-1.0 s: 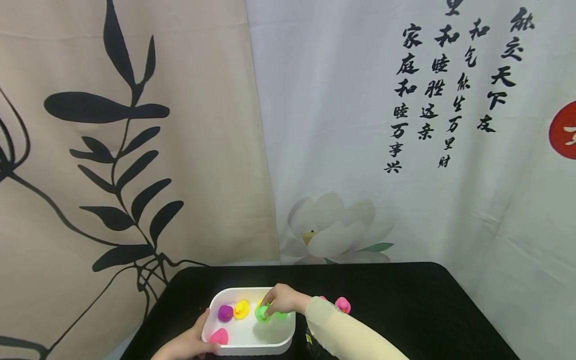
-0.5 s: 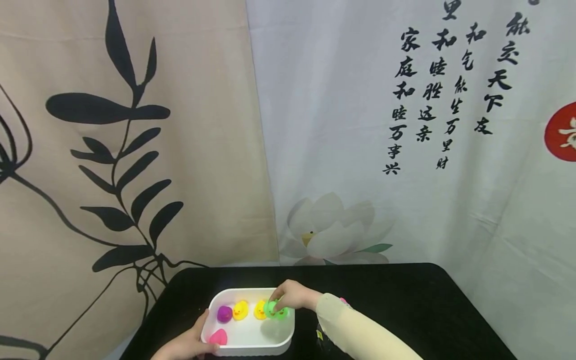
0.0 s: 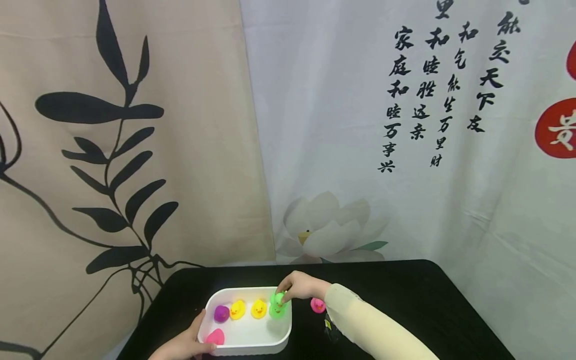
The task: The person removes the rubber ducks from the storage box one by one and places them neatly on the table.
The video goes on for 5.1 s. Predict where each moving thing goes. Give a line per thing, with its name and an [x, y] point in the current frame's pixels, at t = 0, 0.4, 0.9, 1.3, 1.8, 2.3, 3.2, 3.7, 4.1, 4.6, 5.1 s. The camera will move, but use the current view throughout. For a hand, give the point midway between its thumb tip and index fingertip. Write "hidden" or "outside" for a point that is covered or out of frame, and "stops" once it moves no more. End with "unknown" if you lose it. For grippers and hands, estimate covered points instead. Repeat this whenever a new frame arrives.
green rubber duck: [278, 300] [288, 296] [303, 290] [313, 288] [326, 287] [332, 284] [353, 292] [355, 299] stops
left hand: [206, 327] [207, 327] [206, 327] [207, 327] [208, 328] [208, 318] [207, 320] [207, 320] [208, 313] [208, 321] [208, 320]
right hand: [273, 298] [283, 293] [298, 286] [308, 285] [321, 284] [327, 281] [347, 289] [351, 297] [348, 296] [352, 298] [343, 283]

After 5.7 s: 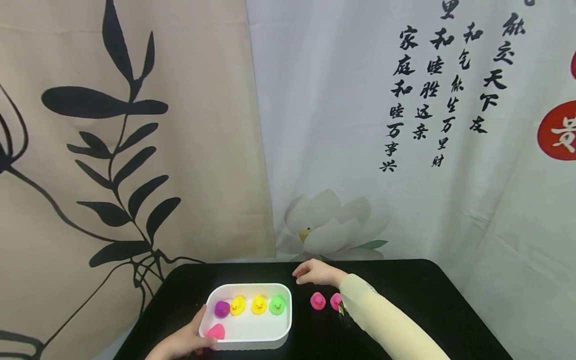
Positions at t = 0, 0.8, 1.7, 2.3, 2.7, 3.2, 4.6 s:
pink rubber duck: [216, 332] [216, 332] [216, 332] [217, 333] [217, 334] [219, 332] [243, 313]
right hand: [290, 279] [230, 302] [211, 322] [206, 330] [207, 334] [210, 329] [235, 311]

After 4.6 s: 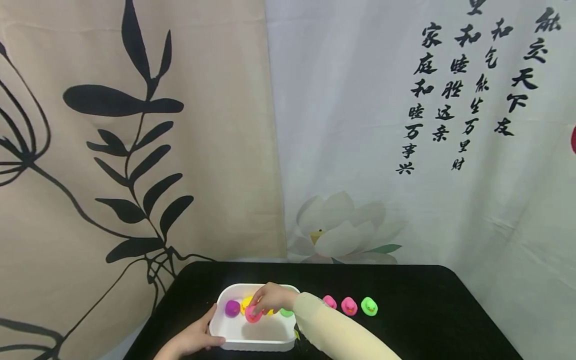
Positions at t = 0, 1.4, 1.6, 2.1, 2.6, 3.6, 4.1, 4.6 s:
pink rubber duck: [253, 314] [293, 305] [299, 303] [315, 298] [336, 291] [367, 290] [385, 294] [395, 301]
right hand: [246, 312] [285, 301] [292, 299] [309, 293] [329, 288] [361, 287] [379, 291] [388, 298]

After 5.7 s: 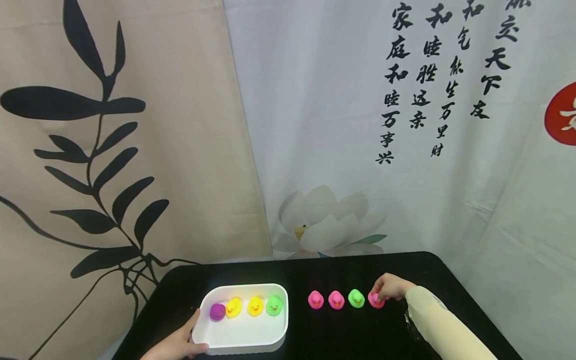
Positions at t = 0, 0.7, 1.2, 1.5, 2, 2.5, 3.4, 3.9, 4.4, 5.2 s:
right hand: [369, 298] [364, 284] [316, 274] [284, 276] [259, 288] [260, 298] [254, 302] [260, 302] [264, 304] [266, 307]

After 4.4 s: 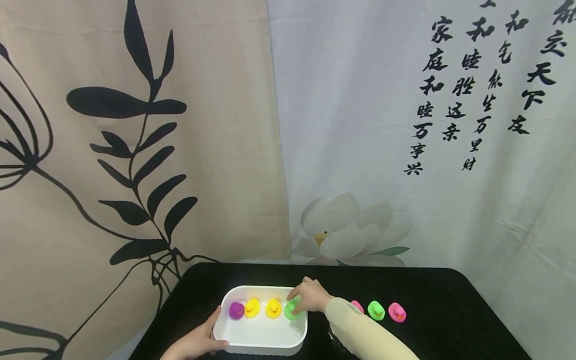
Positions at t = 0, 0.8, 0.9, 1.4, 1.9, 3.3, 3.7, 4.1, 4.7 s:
green rubber duck: [292, 310] [293, 310] [293, 310] [292, 304] [293, 301] [293, 294] [299, 291] [308, 291] [316, 292]
right hand: [284, 307] [285, 310] [285, 310] [285, 304] [287, 300] [287, 293] [293, 290] [300, 289] [309, 289]

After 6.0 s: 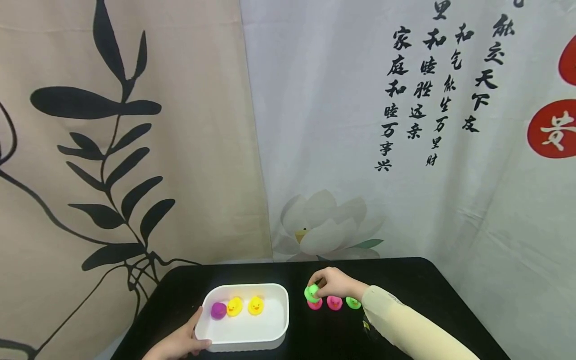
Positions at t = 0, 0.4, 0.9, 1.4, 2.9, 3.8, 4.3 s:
green rubber duck: [312, 294] [316, 302] [319, 311] [319, 319] [318, 326] [316, 327] hidden
right hand: [306, 293] [309, 300] [312, 308] [312, 317] [311, 323] [270, 285] [253, 293]

